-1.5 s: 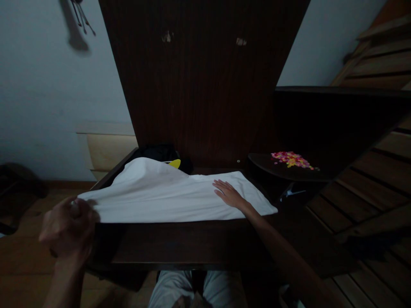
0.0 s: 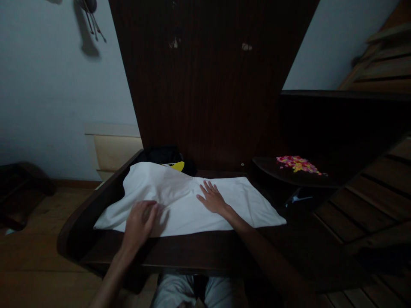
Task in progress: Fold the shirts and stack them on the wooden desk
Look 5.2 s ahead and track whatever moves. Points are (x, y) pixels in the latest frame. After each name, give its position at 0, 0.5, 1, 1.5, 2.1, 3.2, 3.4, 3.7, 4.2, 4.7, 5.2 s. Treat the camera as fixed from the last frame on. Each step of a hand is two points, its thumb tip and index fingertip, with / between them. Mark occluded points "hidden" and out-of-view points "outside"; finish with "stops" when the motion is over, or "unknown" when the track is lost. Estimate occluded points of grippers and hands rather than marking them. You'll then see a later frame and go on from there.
white shirt: (189, 205) (191, 204) (190, 205) (189, 205) (209, 206) (214, 205) (208, 203) (209, 203) (220, 205) (224, 206) (224, 206)
left hand: (158, 206)/(157, 206) (140, 182)/(130, 192) (138, 188)/(129, 201) (138, 181)/(136, 178) (208, 172)/(207, 166) (172, 219)/(180, 206) (164, 218)/(168, 205) (162, 215)/(171, 205) (177, 223)/(191, 219) (176, 225)/(193, 212) (175, 228)/(196, 217)

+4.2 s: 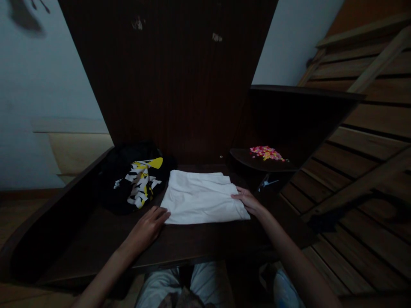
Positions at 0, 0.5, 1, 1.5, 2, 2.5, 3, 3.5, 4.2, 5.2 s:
white shirt: (202, 198) (205, 197) (205, 196) (200, 197) (202, 198) (202, 198) (202, 197) (204, 207) (203, 206) (201, 200)
left hand: (157, 221)/(172, 215) (156, 223)/(174, 208) (156, 227)/(177, 212) (167, 225)/(183, 211) (157, 232)/(174, 208) (155, 237)/(175, 211) (155, 233)/(174, 211) (153, 207)/(169, 197) (190, 221)/(202, 209) (218, 215)/(223, 212)
right hand: (231, 196)/(228, 188) (228, 179)/(230, 172) (228, 176)/(232, 170) (198, 170)/(198, 166) (170, 174)/(172, 174) (171, 171)/(173, 167) (176, 173)/(179, 170) (199, 180)/(200, 178) (196, 174)/(198, 173) (226, 198)/(221, 191)

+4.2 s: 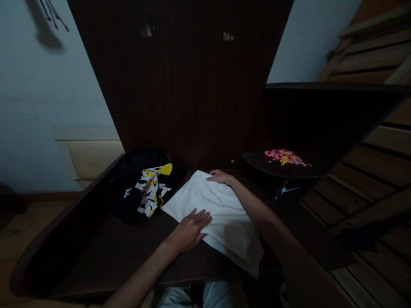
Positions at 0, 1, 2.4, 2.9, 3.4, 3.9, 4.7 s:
white shirt: (215, 216) (214, 210) (220, 208) stops
left hand: (202, 233)/(214, 219) (233, 228)/(238, 225) (207, 228)/(218, 208) (233, 242)/(241, 232) (230, 246)/(243, 234) (231, 229)/(240, 223) (241, 258)/(251, 245)
right hand: (206, 180)/(208, 178) (243, 210)/(236, 201) (245, 252)/(240, 255) (251, 252)/(243, 232) (257, 206)/(265, 218) (257, 206)/(248, 216) (254, 196)/(254, 194)

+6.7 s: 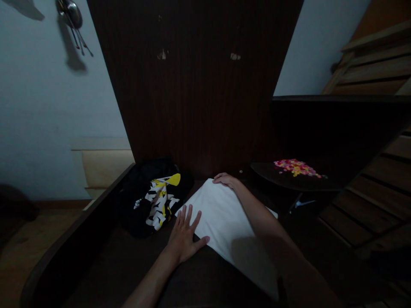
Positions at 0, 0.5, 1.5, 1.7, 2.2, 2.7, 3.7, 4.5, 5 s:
left hand: (207, 239)/(202, 213) (208, 238)/(201, 213) (214, 212)/(209, 197) (217, 216)/(210, 198) (218, 217)/(209, 198) (246, 248)/(237, 221) (265, 273)/(253, 236) (233, 245)/(235, 223) (216, 196)/(206, 187)
right hand: (213, 183)/(214, 179) (212, 184)/(206, 182) (208, 193)/(205, 185) (213, 195)/(210, 186) (238, 215)/(234, 200) (232, 211)/(226, 200) (260, 237)/(250, 233) (243, 227)/(247, 211) (232, 224)/(236, 209)

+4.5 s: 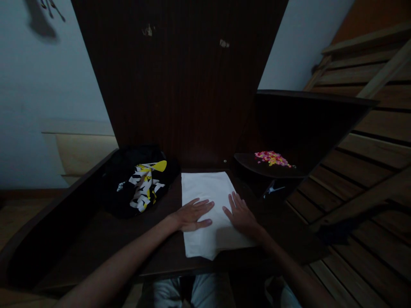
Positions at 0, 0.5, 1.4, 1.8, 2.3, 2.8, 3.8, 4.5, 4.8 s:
white shirt: (212, 211) (208, 210) (210, 208) (210, 208) (212, 210) (213, 206) (213, 186) stops
left hand: (211, 223)/(215, 205) (201, 183)/(192, 175) (211, 235)/(213, 210) (214, 238)/(215, 218) (202, 234)/(212, 219) (195, 195)/(194, 188) (203, 182)/(198, 174) (202, 181)/(197, 174) (201, 179)/(197, 172)
right hand: (223, 209)/(228, 196) (213, 206)/(218, 194) (216, 208)/(220, 194) (213, 199)/(217, 191) (211, 194)/(214, 184) (221, 194)/(228, 195) (217, 179)/(221, 173) stops

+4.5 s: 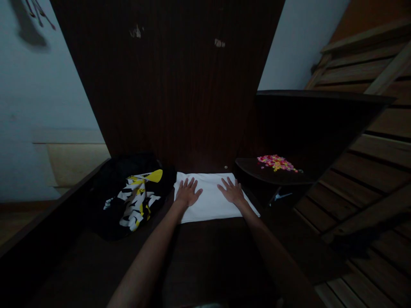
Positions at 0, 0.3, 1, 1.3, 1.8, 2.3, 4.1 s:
black shirt with yellow and white print: (135, 199) (135, 199) (135, 199) (135, 199) (135, 199) (135, 199) (194, 195)
left hand: (202, 190)/(196, 182) (201, 188)/(196, 180) (198, 189)/(196, 190) (203, 195)/(196, 187) (202, 196)/(196, 187) (165, 197)/(170, 189) (187, 218)/(186, 201)
right hand: (218, 186)/(222, 179) (218, 184)/(222, 178) (221, 185)/(220, 183) (220, 187)/(220, 181) (214, 188)/(221, 180) (216, 188)/(220, 181) (213, 189)/(207, 179)

